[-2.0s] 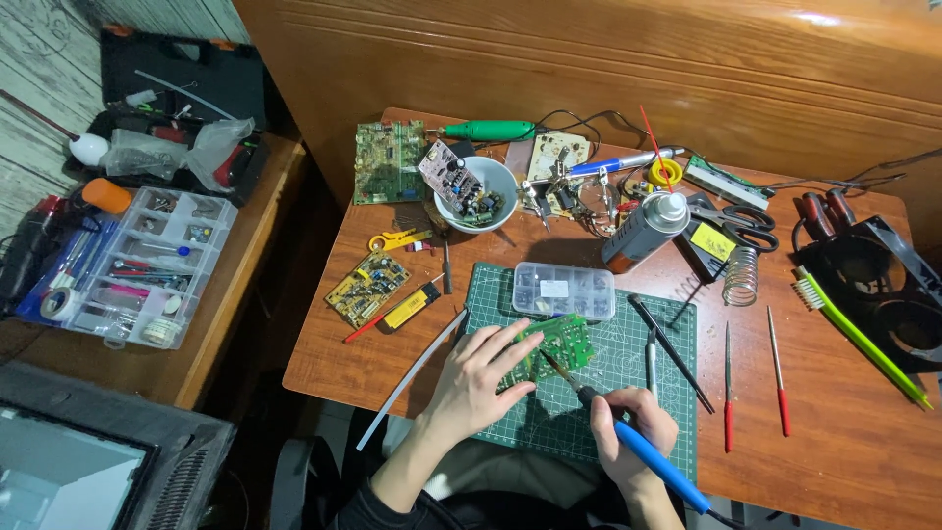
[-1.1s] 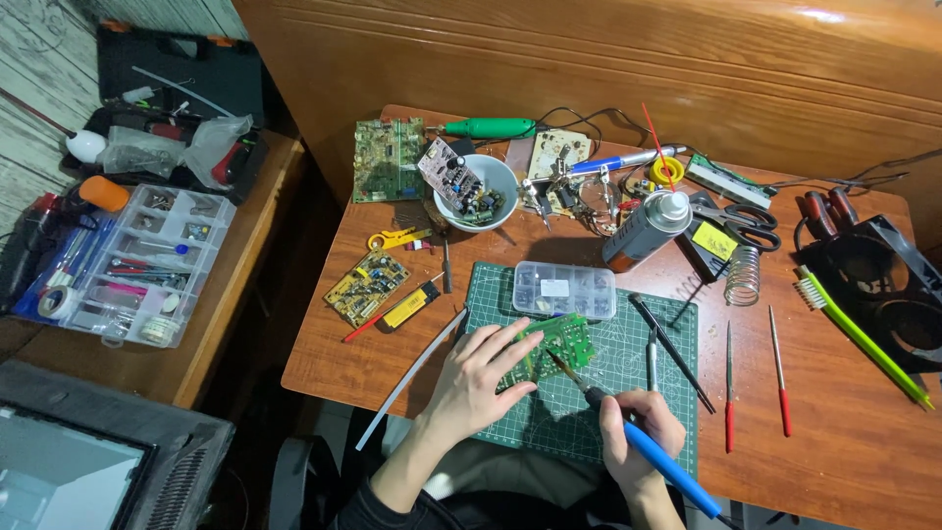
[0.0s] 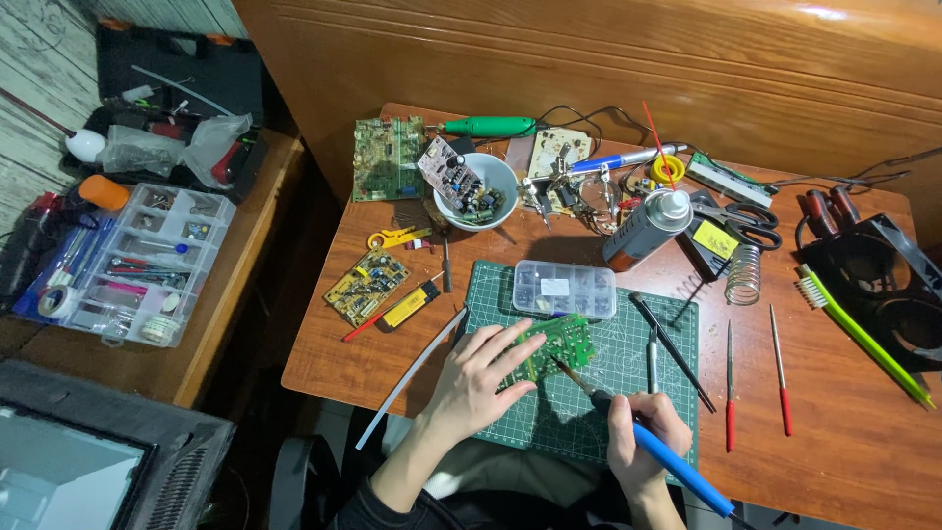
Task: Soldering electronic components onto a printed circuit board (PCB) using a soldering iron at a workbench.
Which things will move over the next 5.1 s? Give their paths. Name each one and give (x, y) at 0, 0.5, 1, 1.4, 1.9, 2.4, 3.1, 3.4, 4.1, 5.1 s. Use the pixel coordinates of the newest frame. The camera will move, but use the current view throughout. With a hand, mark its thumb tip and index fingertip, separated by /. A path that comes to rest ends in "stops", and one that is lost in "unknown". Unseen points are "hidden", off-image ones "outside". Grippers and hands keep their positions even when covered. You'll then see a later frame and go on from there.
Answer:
right hand: (622, 395)/(626, 419) (619, 394)/(623, 416) (623, 397)/(629, 421) (621, 396)/(624, 417) (619, 397)/(622, 414) (631, 403)/(630, 421) (619, 400)/(623, 417) (618, 399)/(624, 420) (613, 401)/(619, 421) (600, 402)/(604, 413)

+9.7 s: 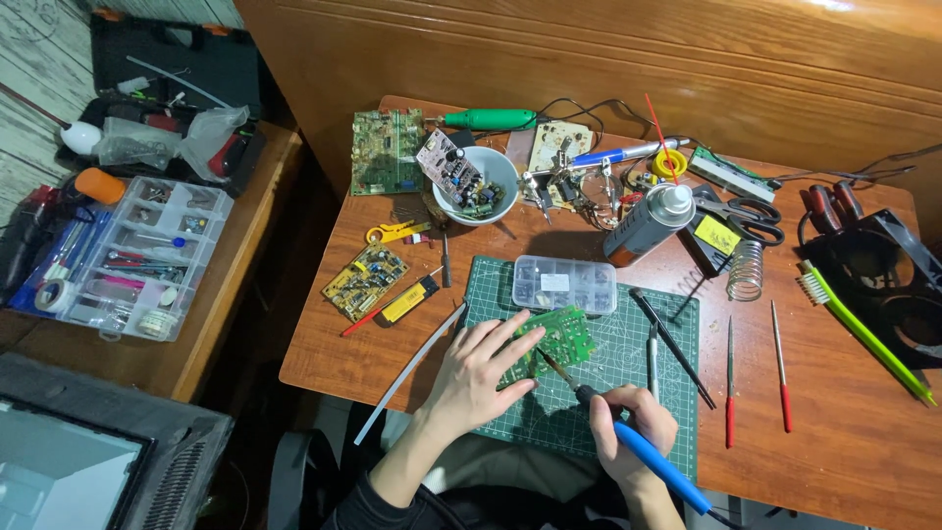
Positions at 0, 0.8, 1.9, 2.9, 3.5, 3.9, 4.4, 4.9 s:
left hand: (533, 383)/(542, 330) (532, 385)/(542, 330) (532, 383)/(543, 333) (534, 385)/(539, 322) (535, 385)/(539, 322) (534, 385)/(539, 324) (531, 385)/(539, 323) (534, 386)/(527, 313)
right hand: (597, 397)/(603, 406) (598, 396)/(602, 405) (602, 397)/(607, 406) (601, 400)/(606, 412) (604, 397)/(608, 408) (604, 395)/(609, 404) (596, 399)/(614, 389) (603, 393)/(616, 411)

